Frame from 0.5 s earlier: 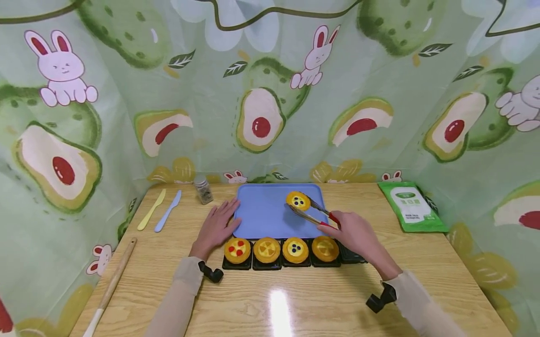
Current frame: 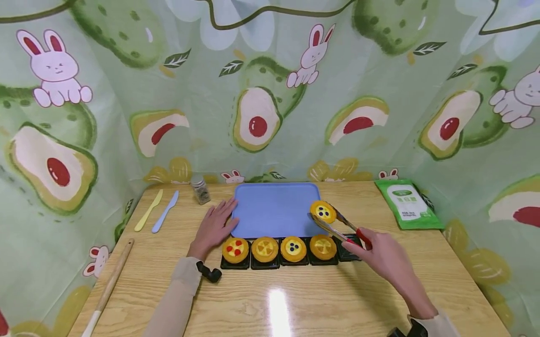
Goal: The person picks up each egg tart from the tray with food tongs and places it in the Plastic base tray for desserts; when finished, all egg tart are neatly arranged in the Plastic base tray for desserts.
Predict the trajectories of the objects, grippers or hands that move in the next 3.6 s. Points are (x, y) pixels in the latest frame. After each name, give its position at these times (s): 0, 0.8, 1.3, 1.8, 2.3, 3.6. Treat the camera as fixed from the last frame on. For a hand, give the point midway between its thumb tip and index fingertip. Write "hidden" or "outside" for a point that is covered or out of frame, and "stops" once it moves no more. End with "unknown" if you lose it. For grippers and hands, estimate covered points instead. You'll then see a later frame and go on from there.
egg tart with three blueberries: (323, 213) (354, 241) (353, 243) stops
metal food tongs with red handles: (347, 232) (378, 262) (375, 264) (376, 263) (381, 243) (370, 211)
right hand: (351, 245) (379, 274) (375, 275) (377, 270) (384, 260) (369, 222)

